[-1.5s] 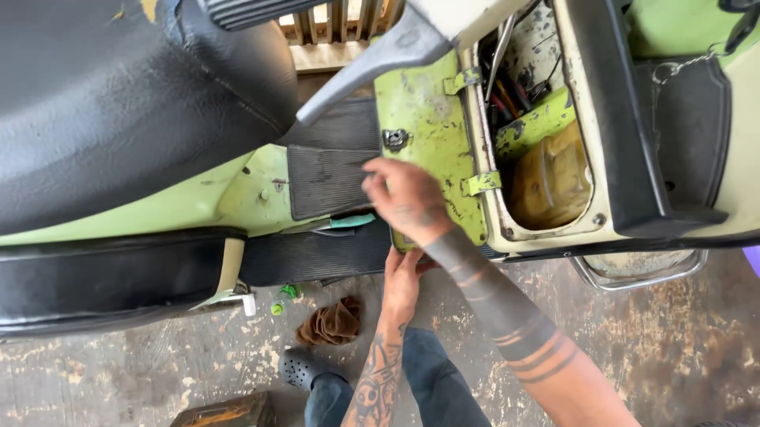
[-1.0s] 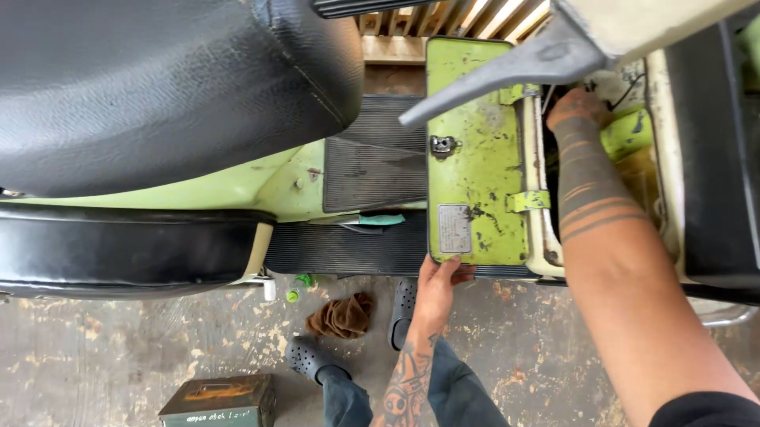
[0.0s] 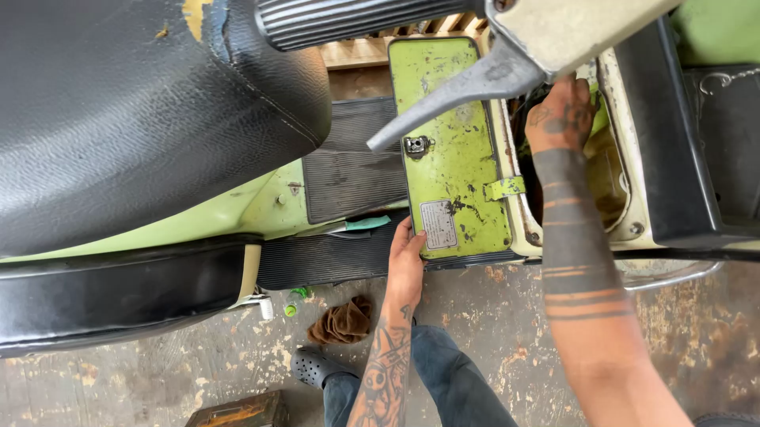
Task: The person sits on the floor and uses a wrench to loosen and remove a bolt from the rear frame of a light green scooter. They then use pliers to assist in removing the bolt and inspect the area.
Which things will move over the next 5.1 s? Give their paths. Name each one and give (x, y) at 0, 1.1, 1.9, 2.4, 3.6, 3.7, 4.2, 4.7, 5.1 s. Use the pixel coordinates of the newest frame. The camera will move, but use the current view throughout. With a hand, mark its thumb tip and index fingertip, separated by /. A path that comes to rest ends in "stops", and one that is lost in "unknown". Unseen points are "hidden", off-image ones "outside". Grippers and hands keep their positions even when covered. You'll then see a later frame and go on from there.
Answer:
green glovebox lid: (449, 148) (382, 302) (405, 279) (377, 303) (263, 355) (263, 355) hidden hidden hidden
red and black pliers: hidden (589, 316) (586, 344) (548, 355) outside outside (74, 395) (162, 307) (199, 288)
left hand: (419, 236)/(419, 216) (434, 221)/(437, 209) (467, 146)/(455, 155) (437, 184)/(433, 184) outside outside outside/(68, 416) (138, 326)/(153, 310) (185, 303)/(202, 284)
right hand: (548, 96)/(557, 80) (594, 383)/(628, 360) (583, 415)/(594, 398) (567, 422)/(562, 406) outside outside (300, 364)/(308, 351) (305, 289)/(306, 283) (295, 264)/(291, 247)

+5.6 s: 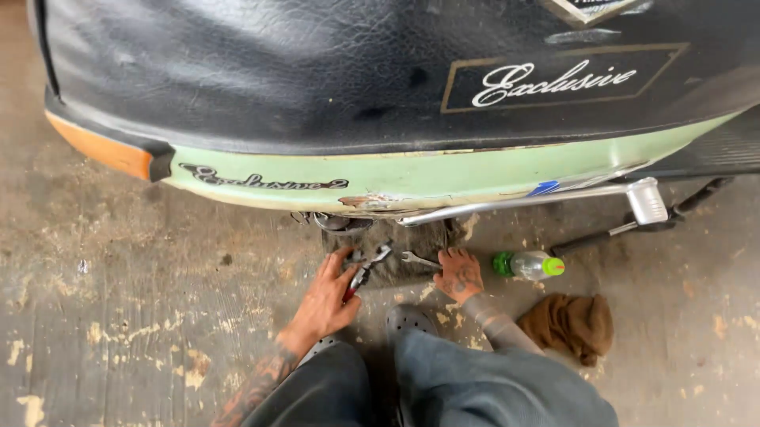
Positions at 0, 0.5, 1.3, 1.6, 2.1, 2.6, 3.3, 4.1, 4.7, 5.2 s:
red and black pliers: (363, 272) (368, 253) (366, 239) (376, 239) (384, 235) (373, 236) (377, 233) (380, 234) (384, 242) (383, 259)
silver open-end wrench: (422, 261) (423, 231) (528, 197) (506, 180) (512, 187) (510, 194) (492, 196) (491, 207) (490, 213) (433, 242)
left hand: (352, 300)/(365, 267) (363, 277)/(373, 248) (369, 258)/(369, 235) (374, 260)/(381, 221) (391, 255)/(396, 250) (374, 261)/(385, 222) (380, 255)/(386, 213) (387, 251)/(381, 227) (379, 282)/(397, 244) (390, 286)/(390, 252)
right hand: (432, 270)/(442, 262) (440, 269)/(446, 268) (442, 260)/(442, 251) (439, 261)/(434, 253) (435, 259)/(430, 262) (434, 252)/(430, 258) (428, 256)/(423, 257) (436, 250)/(424, 255) (443, 251)/(432, 255) (399, 280)/(397, 278)

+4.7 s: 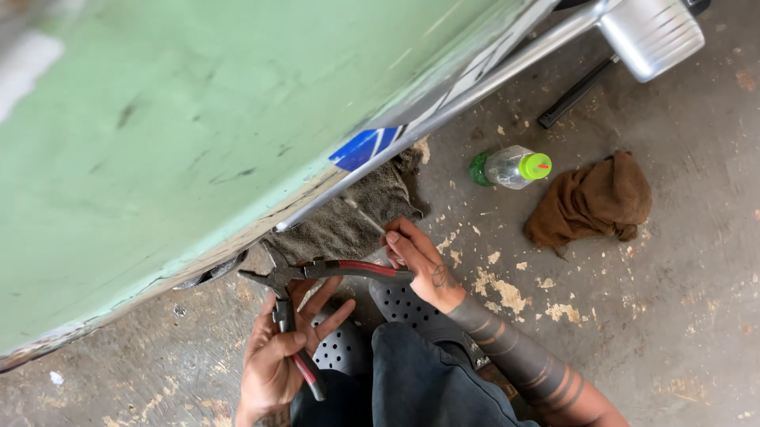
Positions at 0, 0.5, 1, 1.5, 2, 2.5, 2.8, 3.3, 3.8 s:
red and black pliers: (286, 291) (315, 292) (288, 314) (278, 290) (282, 281) (284, 278) (277, 276) (288, 269) (291, 263)
silver open-end wrench: (373, 223) (348, 271) (360, 280) (382, 245) (381, 242) (378, 244) (387, 241) (373, 243) (381, 241)
left hand: (307, 343)/(301, 288) (335, 324)/(317, 282) (323, 332)/(301, 345) (299, 326)/(285, 268) (306, 307)/(272, 251) (307, 317)/(286, 256) (303, 318)/(279, 252) (321, 312)/(290, 248) (318, 290)/(283, 228)
right hand: (391, 236)/(382, 246) (345, 308)/(347, 300) (348, 308)/(351, 295) (375, 272)/(378, 269) (381, 270)/(379, 267) (380, 274)/(377, 268) (387, 271)/(384, 265) (379, 274)/(375, 267) (388, 271)/(381, 266)

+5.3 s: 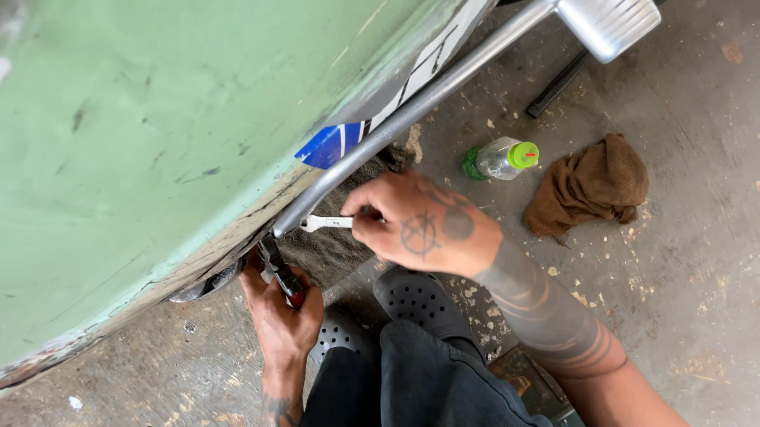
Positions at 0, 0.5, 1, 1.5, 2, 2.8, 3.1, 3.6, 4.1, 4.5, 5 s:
silver open-end wrench: (344, 222) (354, 224) (335, 245) (336, 237) (334, 250) (340, 231) (342, 225) (351, 243) (340, 209) (339, 195) (329, 206)
right hand: (359, 229)/(353, 227) (376, 236)/(354, 227) (352, 249)/(348, 253) (350, 243)/(344, 232) (351, 267)/(338, 242) (312, 225)/(300, 212) (349, 240)/(336, 220) (377, 259)/(354, 237) (359, 198)/(375, 213) (351, 173)/(347, 168) (345, 169)/(338, 160)

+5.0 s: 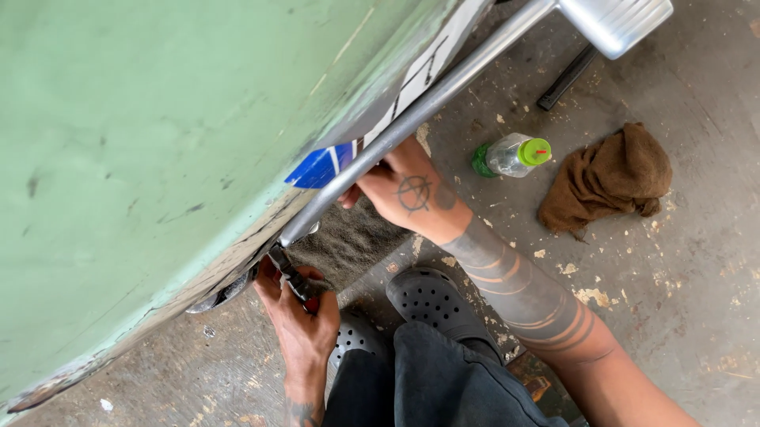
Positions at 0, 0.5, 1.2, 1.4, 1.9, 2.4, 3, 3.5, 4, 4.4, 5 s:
silver open-end wrench: (328, 211) (318, 222) (315, 227) (317, 227) (366, 241) (386, 217) (374, 230) (364, 233) (346, 200) (353, 224) (362, 256)
left hand: (325, 293)/(323, 282) (321, 294)/(299, 245) (313, 288)/(298, 244) (310, 288)/(306, 259) (310, 286)/(307, 260) (308, 294)/(291, 246) (312, 291)/(318, 271) (313, 292)/(322, 279) (314, 280)/(320, 293) (313, 277)/(318, 288) (308, 276)/(316, 289)
right hand: (344, 172)/(336, 164) (343, 169)/(337, 173) (345, 169)/(340, 175) (347, 173)/(335, 172) (375, 247)/(373, 235) (396, 223)/(389, 214) (387, 239)/(382, 230) (378, 241)/(369, 234) (357, 174)/(349, 167) (337, 172)/(328, 174) (365, 271)/(354, 247)

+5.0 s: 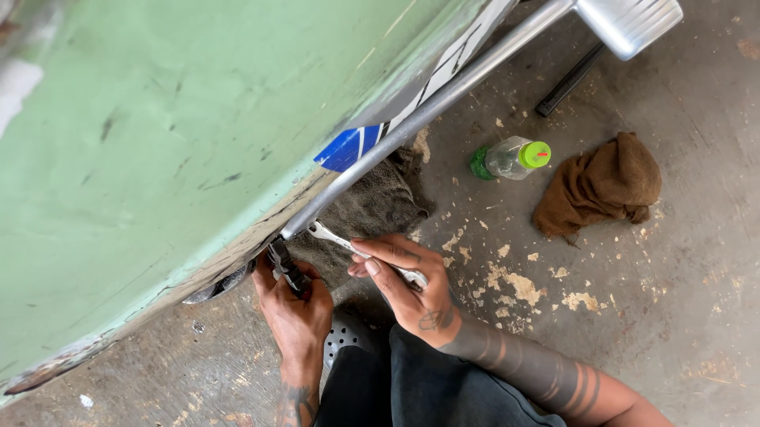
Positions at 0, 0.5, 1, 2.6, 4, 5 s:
silver open-end wrench: (362, 251) (363, 249) (355, 261) hidden (360, 199) hidden
left hand: (305, 272)/(312, 285) (309, 278)/(315, 280) (312, 274)/(313, 279) (311, 271)/(314, 276) (314, 278)/(319, 272) (312, 269)/(315, 270)
right hand: (365, 266)/(354, 242) (375, 269)/(359, 256) (355, 285)/(340, 267) (341, 181)/(343, 167) (375, 188)/(374, 178) (355, 176)/(339, 174)

